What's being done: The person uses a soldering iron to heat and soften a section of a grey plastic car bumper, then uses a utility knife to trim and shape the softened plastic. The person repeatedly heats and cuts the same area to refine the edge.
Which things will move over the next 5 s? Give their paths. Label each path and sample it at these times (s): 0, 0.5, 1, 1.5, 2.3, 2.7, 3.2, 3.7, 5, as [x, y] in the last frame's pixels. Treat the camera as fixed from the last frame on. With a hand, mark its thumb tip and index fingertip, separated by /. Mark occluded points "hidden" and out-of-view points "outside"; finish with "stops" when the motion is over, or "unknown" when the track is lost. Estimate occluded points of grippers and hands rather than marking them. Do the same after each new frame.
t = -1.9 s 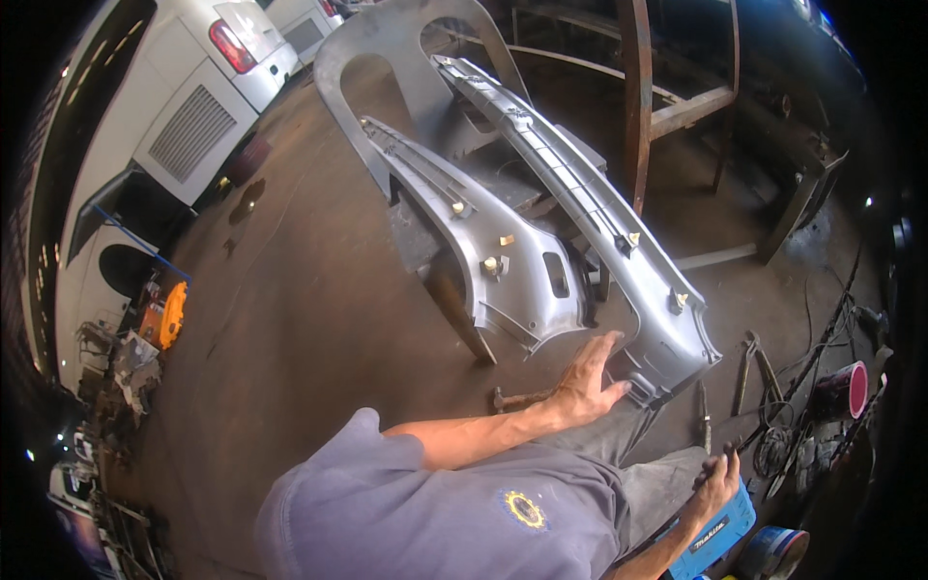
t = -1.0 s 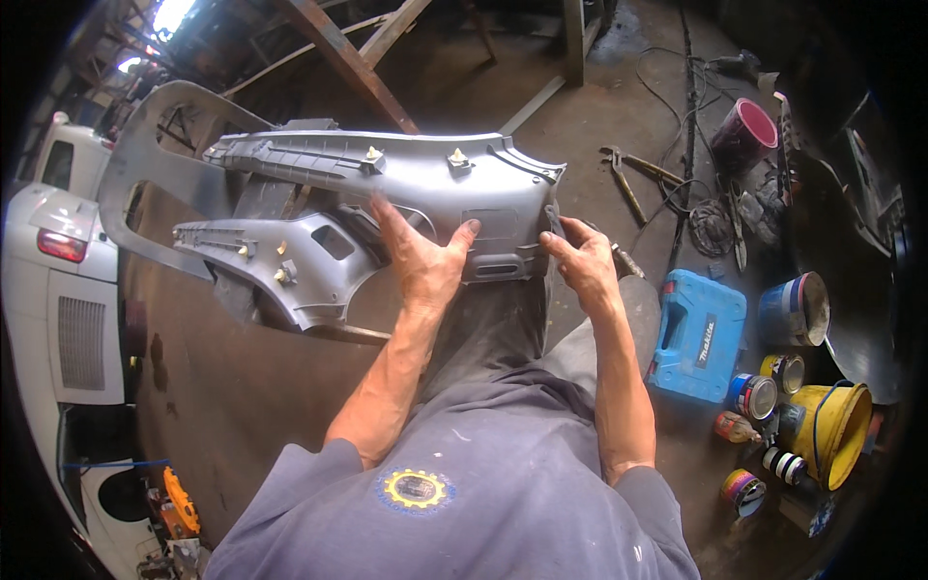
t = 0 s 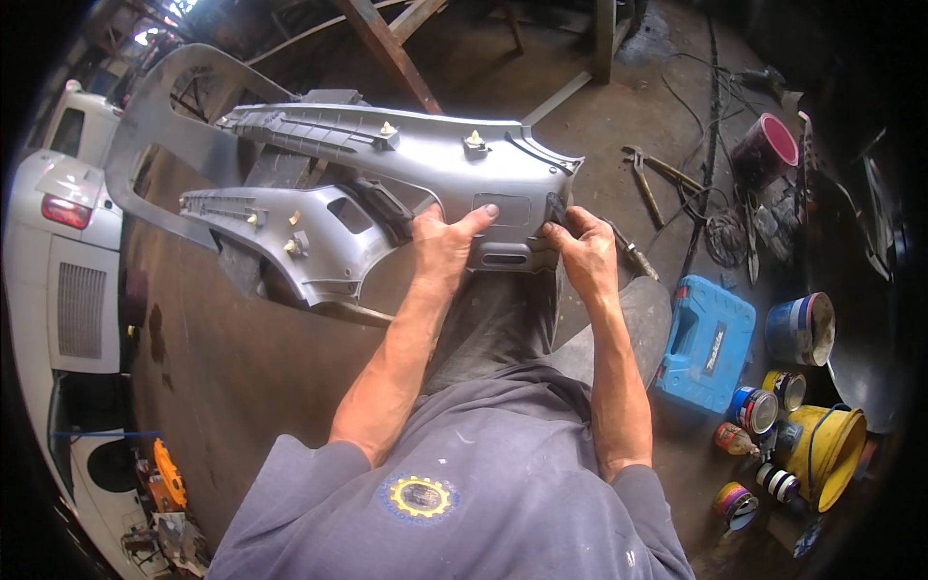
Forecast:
long silver-grey plastic trim panel: [413, 155] [409, 154] [408, 153] [407, 153] [410, 150] [414, 147] [426, 145] [431, 146] [422, 143]
long dark hacksaw blade: [558, 212] [559, 211] [557, 209] [557, 207] [559, 205] [547, 213] [548, 210] [555, 206] [730, 244]
small rectangular grey plastic patch: [505, 216] [503, 212] [501, 208] [505, 207] [500, 203] [505, 202] [520, 195] [528, 192] [520, 195]
left hand: [489, 211]/[471, 203] [482, 210]/[470, 214] [482, 208]/[464, 209] [477, 224]/[483, 219] [484, 208]/[477, 197] [490, 209]/[490, 212] [513, 195]/[504, 207] [519, 196]/[506, 213] [500, 194]/[481, 210]
right hand: [550, 227]/[551, 215] [543, 227]/[550, 218] [544, 224]/[547, 214] [543, 225]/[546, 217] [560, 215]/[564, 202] [552, 225]/[555, 211] [548, 221]/[551, 205] [553, 215]/[553, 203] [694, 264]/[684, 246]

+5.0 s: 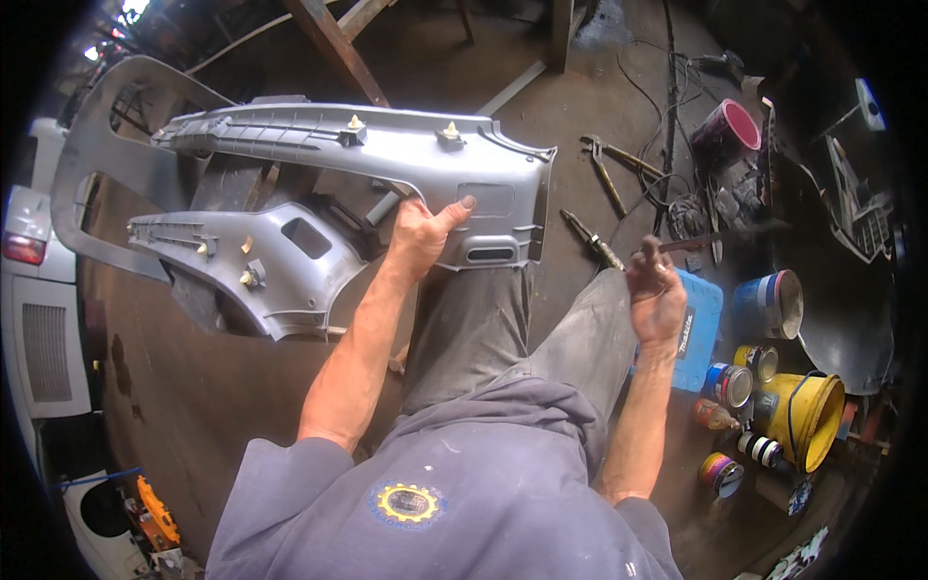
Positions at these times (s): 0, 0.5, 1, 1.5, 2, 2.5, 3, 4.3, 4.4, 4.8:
long dark hacksaw blade: [703, 239] [631, 309] [589, 329] [579, 339] [581, 343] [621, 317] [623, 285] [629, 277] [610, 280] [608, 230]
left hand: [466, 201]/[446, 217] [470, 204]/[448, 234] [471, 211]/[462, 227] [467, 212]/[447, 237] [468, 214]/[451, 241] [472, 211]/[472, 222] [478, 216]/[473, 227] [478, 211]/[482, 198] [477, 214]/[480, 197] [477, 212]/[478, 206]
right hand: [667, 260]/[656, 242] [537, 224]/[542, 216] [526, 235]/[532, 227] [525, 238]/[528, 232] [529, 240]/[532, 234] [526, 218]/[526, 216] [528, 217]/[530, 203] [539, 219]/[538, 201] [534, 221]/[535, 204] [541, 208]/[537, 197]

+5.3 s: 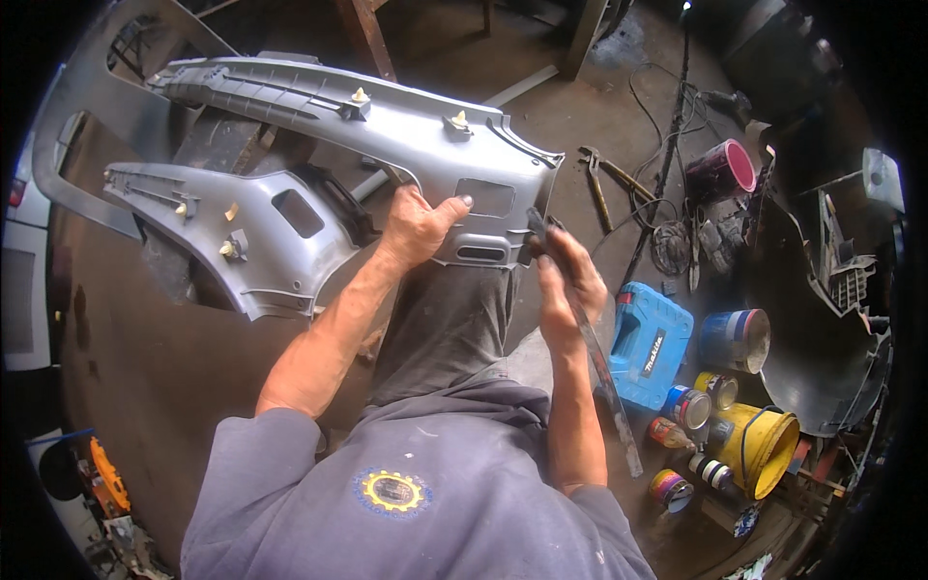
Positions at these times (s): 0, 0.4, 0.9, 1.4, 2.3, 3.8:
long dark hacksaw blade: [594, 348] [574, 330] [568, 344] [619, 332] [633, 342] [567, 339]
left hand: [467, 203]/[458, 218] [467, 203]/[457, 221] [468, 206]/[461, 218] [460, 213]/[460, 211] [460, 202]/[457, 206] [453, 211]/[433, 227]
right hand: [541, 259]/[549, 236] [530, 250]/[531, 227] [532, 249]/[529, 229] [539, 236]/[523, 219] [594, 279]/[590, 252] [519, 252]/[532, 236]

